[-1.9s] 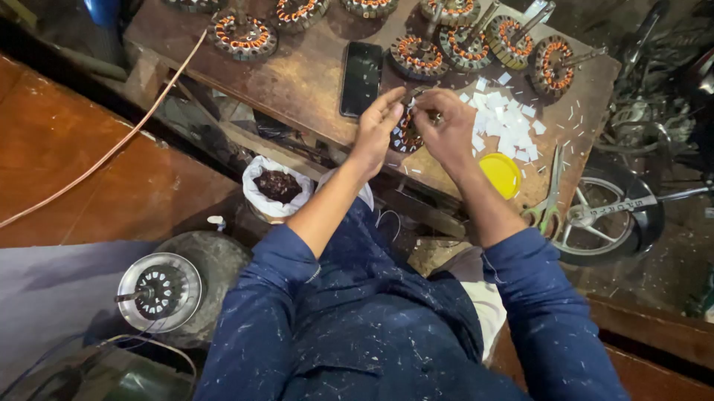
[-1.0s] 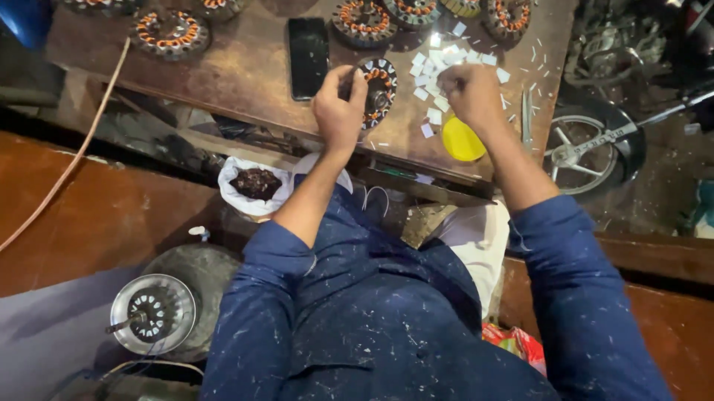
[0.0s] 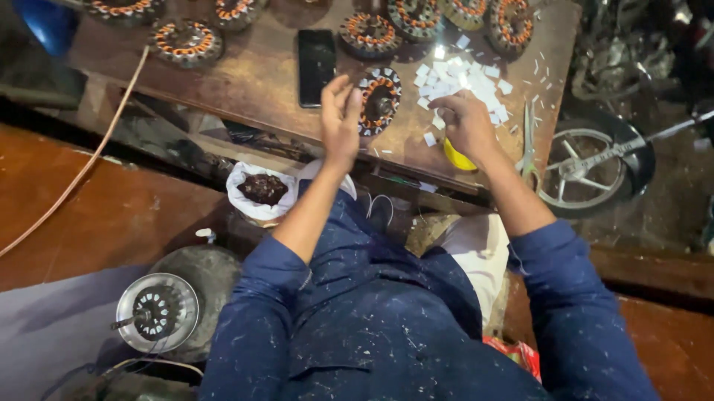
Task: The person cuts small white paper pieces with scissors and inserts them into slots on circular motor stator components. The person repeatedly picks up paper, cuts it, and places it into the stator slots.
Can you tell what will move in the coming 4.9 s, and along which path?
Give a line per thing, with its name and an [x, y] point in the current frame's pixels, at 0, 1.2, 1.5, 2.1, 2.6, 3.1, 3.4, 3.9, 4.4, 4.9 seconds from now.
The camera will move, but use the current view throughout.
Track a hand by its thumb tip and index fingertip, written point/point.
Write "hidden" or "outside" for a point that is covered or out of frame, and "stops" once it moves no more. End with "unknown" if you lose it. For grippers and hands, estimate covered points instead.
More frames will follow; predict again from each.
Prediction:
copper-wound stator with white paper inserts: [377, 101] [373, 115] [376, 114] [373, 119] [434, 133] [542, 61] stops
copper-wound stator with steel shaft: [369, 35] [369, 35] [369, 35] [369, 35] [369, 35] [369, 35] [370, 43] [387, 118] [385, 125] [383, 119]
small white paper piece: [436, 109] [372, 93] [380, 87] hidden hidden hidden hidden hidden hidden hidden
left hand: [356, 94]/[348, 79] [360, 97]/[369, 85] [372, 97]/[371, 84] [357, 105]/[350, 100] [417, 178]/[398, 127] [406, 124]/[390, 89] [369, 75]/[379, 48] [381, 117]/[373, 101] [381, 124]/[370, 116] [382, 118]/[371, 98]
right hand: [437, 116]/[432, 102] [374, 101]/[376, 94] [383, 93]/[385, 86] [380, 72]/[381, 76] [452, 114]/[451, 107] [580, 47]/[597, 40] [492, 141]/[515, 121] [434, 148]/[432, 138] [426, 157]/[429, 148] [436, 140]/[433, 130]

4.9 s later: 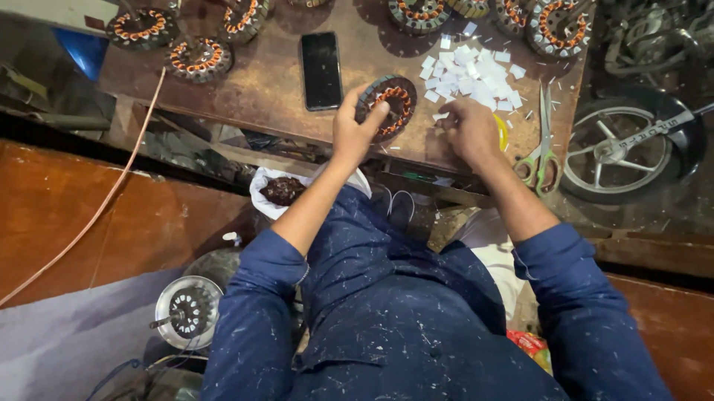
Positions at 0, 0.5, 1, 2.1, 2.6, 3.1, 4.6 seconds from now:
copper-wound stator with steel shaft: [386, 107] [386, 110] [386, 111] [388, 106] [394, 105] [371, 42] [356, 45]
dark copper-wound stator with shaft: [247, 16] [247, 16] [247, 16] [247, 16] [247, 16] [247, 16] [271, 29]
small white paper piece: [441, 116] [435, 98] [395, 93] [378, 92] [415, 109] [447, 123] [430, 124]
left hand: [385, 107]/[373, 86] [382, 109]/[366, 94] [365, 99]/[358, 79] [372, 98]/[383, 81] [396, 98]/[386, 82] [394, 63]/[400, 41] [274, 47]/[272, 53]
right hand: [445, 124]/[442, 114] [437, 103]/[441, 93] [395, 101]/[398, 94] [389, 93]/[391, 91] [440, 104]/[444, 97] [445, 129]/[450, 125] [428, 132]/[432, 126]

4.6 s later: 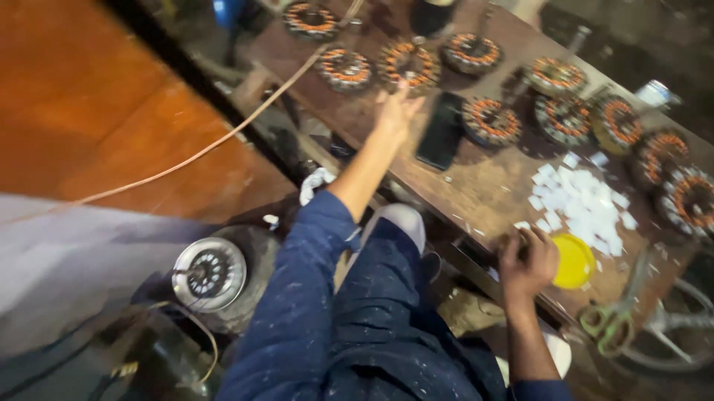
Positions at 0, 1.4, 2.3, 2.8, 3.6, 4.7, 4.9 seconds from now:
yellowish copper-wound stator with shaft: [557, 76] [557, 76] [551, 83] [504, 179] [507, 207] [524, 206] [521, 199]
small white paper piece: [522, 226] [517, 235] [514, 235] [540, 236] [503, 188] hidden hidden
left hand: [403, 83]/[396, 86] [483, 51]/[473, 32] [547, 49]/[537, 52] [478, 141]/[486, 143] [483, 182]/[496, 174] [486, 183]/[491, 171] [482, 181]/[488, 172]
right hand: [516, 232]/[523, 230] [511, 242]/[519, 237] [506, 242]/[516, 236] [529, 238]/[537, 234] [506, 196]/[513, 194] [506, 193]/[511, 185] [503, 192]/[507, 184]

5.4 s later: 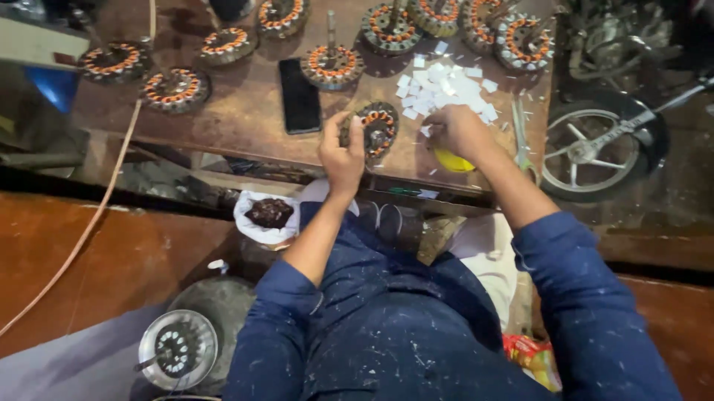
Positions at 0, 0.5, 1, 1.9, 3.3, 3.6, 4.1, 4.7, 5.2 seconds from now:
small white paper piece: [426, 130] [432, 93] [367, 111] hidden hidden hidden hidden hidden hidden
small white paper piece: hidden hidden hidden hidden hidden hidden [414, 101] [396, 126] [384, 106]
left hand: [355, 121]/[347, 113] [350, 120]/[345, 110] [350, 122]/[360, 106] [351, 120]/[344, 112] [356, 124]/[358, 109] [352, 129]/[354, 114] [347, 124]/[343, 110] [387, 131]/[385, 123] [362, 117]/[363, 98]
right hand: [430, 141]/[426, 127] [434, 103]/[434, 94] [374, 119]/[376, 114] [428, 96]/[425, 87] [411, 123]/[408, 119] [409, 123]/[415, 119] [417, 103]/[412, 104] [408, 125]/[397, 124] [390, 115]/[393, 111]

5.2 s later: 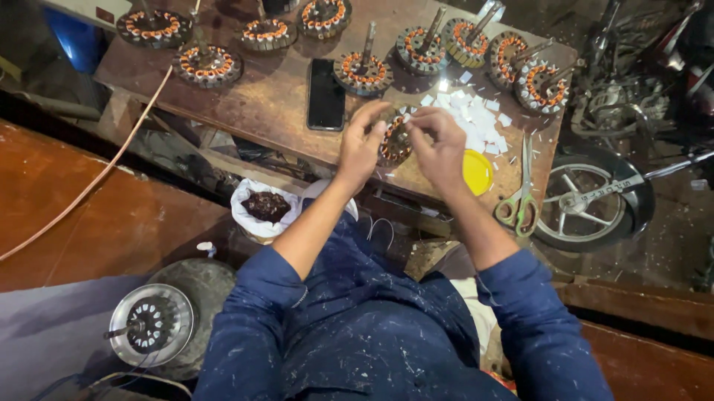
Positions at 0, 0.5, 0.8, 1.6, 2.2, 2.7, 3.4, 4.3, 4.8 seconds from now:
yellowish copper-wound stator with shaft: [394, 138] [390, 142] [388, 143] [415, 139] [418, 136] [418, 136] [418, 136] [418, 136] [394, 149]
green-handled scissors: [523, 194] [523, 194] [523, 194] [527, 187] [509, 183] [422, 176] [435, 145] [436, 171] [436, 171]
small white paper piece: [407, 118] [390, 124] [393, 123] [401, 120] [410, 130] [409, 139] [388, 147] [404, 153] [401, 147]
left hand: [383, 126]/[388, 108] [380, 129]/[388, 116] [379, 130]/[388, 117] [400, 126]/[402, 112] [407, 136]/[409, 124] [407, 145]/[409, 135] [393, 148]/[391, 107] [398, 151]/[400, 128] [373, 135]/[382, 128]
right hand: [411, 128]/[415, 125] [395, 131]/[397, 127] [398, 128]/[399, 125] [506, 207]/[528, 194] [491, 202]/[511, 166] [394, 214]/[424, 154] [424, 168]/[429, 144] [412, 152]/[407, 148] [388, 137]/[392, 133]

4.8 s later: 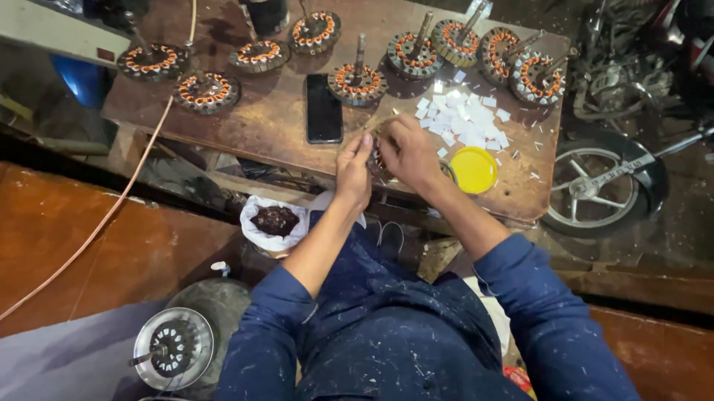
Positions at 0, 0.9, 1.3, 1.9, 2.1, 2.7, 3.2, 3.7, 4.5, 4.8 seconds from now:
yellowish copper-wound stator with shaft: [386, 150] [393, 140] [390, 139] [415, 145] [411, 148] [375, 120] [363, 117] stops
green-handled scissors: [442, 170] [442, 170] [442, 170] [442, 170] [442, 170] [442, 170] [442, 170] [442, 170] [413, 147] [415, 152]
small white paper piece: [394, 147] [390, 138] [383, 127] hidden hidden hidden hidden hidden hidden hidden
small white paper piece: hidden hidden hidden hidden hidden hidden hidden [464, 94] [392, 157] [377, 165]
left hand: [367, 136]/[375, 128] [385, 138]/[385, 131] [371, 132]/[378, 122] [362, 138]/[369, 122] [365, 139]/[370, 124] [354, 105]/[352, 96] [371, 139]/[342, 115] [369, 134]/[343, 110] [389, 159]/[394, 148] [379, 167]/[378, 153]
right hand: [379, 138]/[383, 133] [399, 139]/[393, 135] [390, 134]/[393, 130] [384, 145]/[385, 135] [374, 145]/[377, 141] [494, 133]/[496, 119] [451, 129]/[451, 98] [464, 109]/[459, 99] [425, 167]/[422, 149] [417, 177]/[420, 144]

